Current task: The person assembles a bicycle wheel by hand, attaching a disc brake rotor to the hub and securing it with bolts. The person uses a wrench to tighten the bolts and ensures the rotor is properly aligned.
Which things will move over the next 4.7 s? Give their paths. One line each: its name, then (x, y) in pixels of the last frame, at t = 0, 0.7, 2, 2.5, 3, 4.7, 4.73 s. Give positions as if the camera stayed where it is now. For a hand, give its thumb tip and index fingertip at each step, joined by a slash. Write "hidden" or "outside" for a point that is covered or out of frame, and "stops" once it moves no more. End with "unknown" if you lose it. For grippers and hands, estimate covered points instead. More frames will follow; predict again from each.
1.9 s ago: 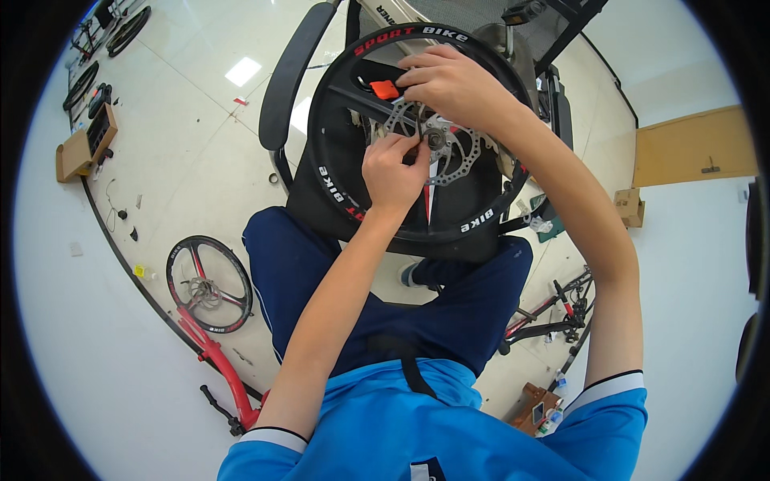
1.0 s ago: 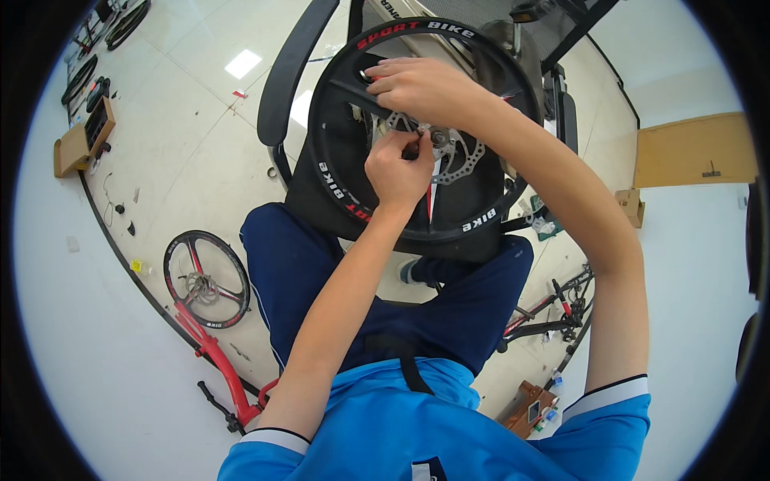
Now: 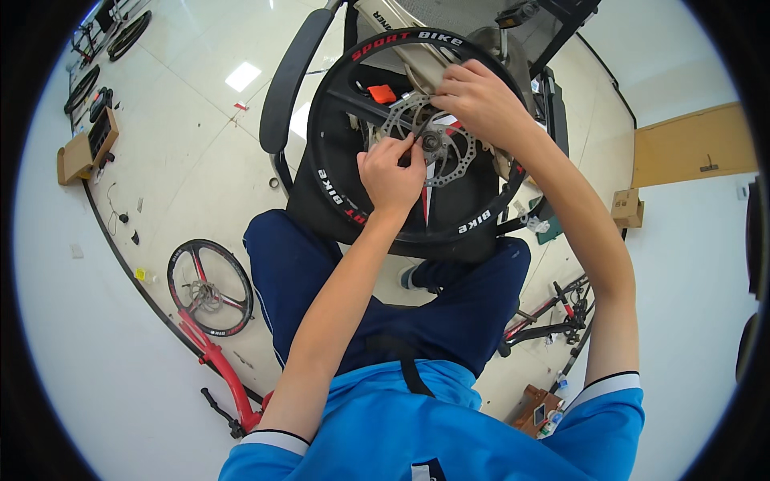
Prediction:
black hex key: (426, 124) (445, 112) (435, 127) (445, 128) (436, 135) (421, 150) (421, 150)
left hand: (418, 141)/(413, 140) (415, 143)/(415, 137) (414, 144)/(414, 141) (417, 140)/(419, 128) (412, 146)/(416, 137) (418, 118)/(405, 117) (416, 119)/(406, 116)
right hand: (452, 110)/(444, 105) (432, 124)/(434, 121) (417, 138)/(409, 125) (421, 137)/(429, 137) (423, 144)/(414, 129) (407, 133)/(410, 120) (410, 134)/(413, 121)

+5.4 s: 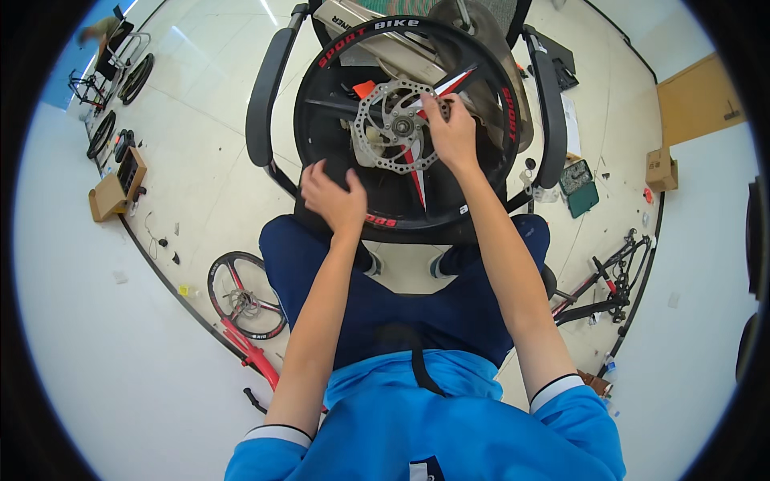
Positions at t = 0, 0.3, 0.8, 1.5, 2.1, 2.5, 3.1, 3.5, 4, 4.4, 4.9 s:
black hex key: (446, 101) (457, 105) (451, 105) (457, 124) (462, 142) (457, 144) (457, 136) (459, 136) (459, 136) (472, 129) (451, 137)
left hand: (349, 172)/(321, 162) (340, 173)/(309, 176) (336, 183)/(313, 180) (343, 179)/(311, 174) (395, 147)/(387, 136) (411, 156)/(410, 143) (415, 152)/(416, 140) (413, 152)/(413, 142) (420, 148)/(420, 137) stops
right hand: (427, 96)/(436, 110) (439, 89)/(438, 110) (429, 91)/(436, 109) (438, 174)/(441, 169) (432, 145)/(435, 136) (429, 147)/(430, 141) (430, 141)/(429, 139) (428, 141)/(428, 137) (433, 138)/(433, 140) (471, 119)/(457, 130) (455, 128)/(447, 135)

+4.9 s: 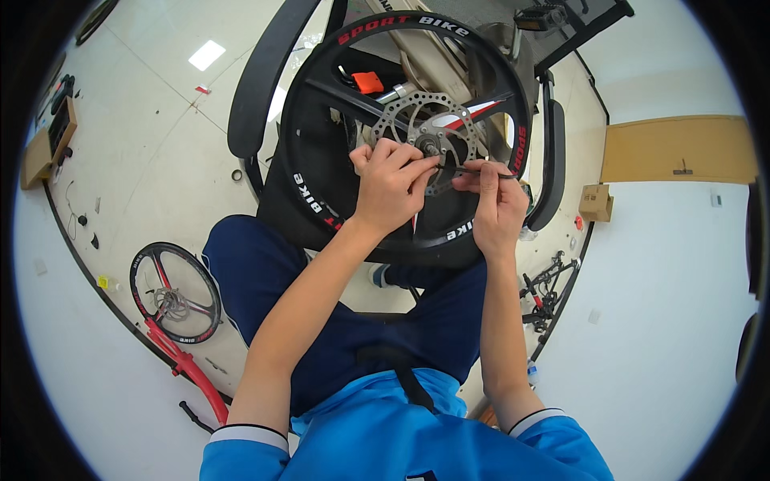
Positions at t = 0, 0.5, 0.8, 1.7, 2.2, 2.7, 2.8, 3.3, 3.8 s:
black hex key: (474, 171) (474, 182) (475, 177) (465, 188) (469, 187) (472, 173) (473, 174) (478, 181) (482, 177)
right hand: (483, 165)/(467, 166) (455, 177)/(454, 165) (459, 173)/(458, 164) (441, 169)/(450, 161) (448, 177)/(447, 163) (447, 169)/(450, 159) stops

